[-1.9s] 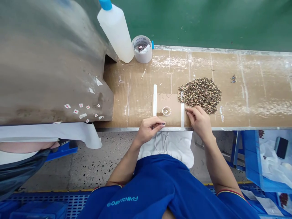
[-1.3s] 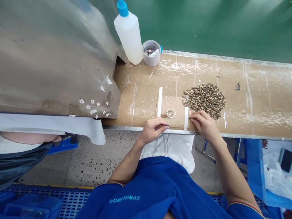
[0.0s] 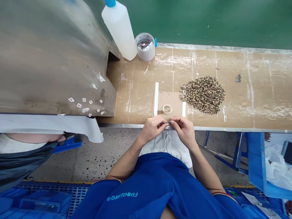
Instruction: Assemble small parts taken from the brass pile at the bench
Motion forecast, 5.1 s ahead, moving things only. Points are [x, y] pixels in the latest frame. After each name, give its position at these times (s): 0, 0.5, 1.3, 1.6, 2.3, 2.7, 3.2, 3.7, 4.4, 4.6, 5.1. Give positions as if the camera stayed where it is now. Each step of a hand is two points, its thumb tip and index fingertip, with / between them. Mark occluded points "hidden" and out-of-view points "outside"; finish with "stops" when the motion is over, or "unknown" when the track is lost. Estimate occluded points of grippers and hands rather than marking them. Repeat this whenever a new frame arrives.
small brass fitting: [170, 120] [169, 122] [167, 123] [166, 126] [167, 125] [167, 125] [166, 126] [168, 124] [166, 126] [166, 126] [168, 124]
right hand: [169, 121]/[169, 121] [169, 122]/[168, 123] [167, 124]/[168, 126] [166, 126]/[167, 129] [169, 126]/[168, 127] [168, 126]/[168, 127] [167, 126]/[167, 130] [169, 125]/[169, 126] [167, 127]/[168, 130] [167, 126]/[169, 129] [170, 125]/[169, 126]

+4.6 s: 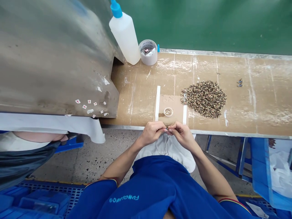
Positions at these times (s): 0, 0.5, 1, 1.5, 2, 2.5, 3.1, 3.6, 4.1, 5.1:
small brass fitting: [167, 128] [169, 126] [168, 127] [168, 127] [169, 127] [169, 127] [169, 127] [168, 127] [169, 125] [187, 126]
small dark metal part: [166, 130] [167, 127] [166, 129] [166, 128] [167, 128] [167, 128] [167, 127] [166, 129] [167, 126] [149, 130]
left hand: [168, 128]/[165, 133] [169, 127]/[168, 132] [168, 128]/[165, 133] [168, 129]/[166, 133] [170, 130]/[167, 133] [169, 128]/[166, 133] [169, 128]/[165, 134] [168, 128]/[164, 133] [169, 127]/[166, 133] [150, 129]/[152, 133]
right hand: [168, 129]/[169, 132] [171, 127]/[170, 128] [168, 128]/[171, 132] [171, 128]/[168, 126] [171, 128]/[169, 129] [170, 128]/[169, 130] [170, 128]/[170, 131] [168, 129]/[170, 132] [171, 127]/[169, 127] [187, 126]/[186, 127]

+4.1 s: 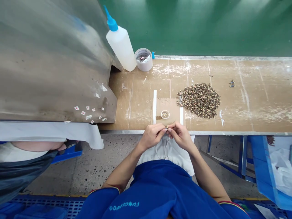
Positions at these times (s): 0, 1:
small brass fitting: [167, 128] [184, 127]
small dark metal part: [165, 129] [148, 133]
left hand: [167, 129]/[164, 135] [148, 132]/[150, 136]
right hand: [168, 129]/[167, 130] [184, 128]/[183, 129]

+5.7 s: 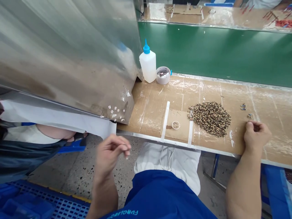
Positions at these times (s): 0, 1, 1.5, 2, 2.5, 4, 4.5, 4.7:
thin wooden applicator stick: [176, 125] [176, 125] [176, 125] [175, 125] [175, 125] [181, 130] stops
left hand: [129, 144]/[123, 147] [172, 133]/[171, 133] [171, 134]/[173, 135] [171, 134]/[172, 135] [171, 134]/[173, 134] stops

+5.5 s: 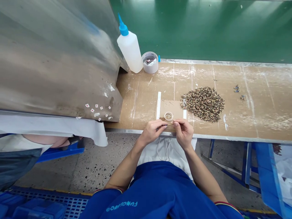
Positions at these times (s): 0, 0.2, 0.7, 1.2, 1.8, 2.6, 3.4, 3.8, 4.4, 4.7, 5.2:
thin wooden applicator stick: [171, 124] [170, 124] [170, 125] [171, 125] [172, 123] [169, 115] stops
right hand: [175, 122]/[172, 122] [175, 122]/[172, 123] [175, 123]/[172, 124] [175, 123]/[172, 125] [177, 120]/[174, 121] [172, 114]/[169, 114] [183, 112]/[179, 108] [186, 122]/[182, 120] [185, 121]/[184, 123] [182, 122]/[180, 122] [184, 121]/[184, 120]

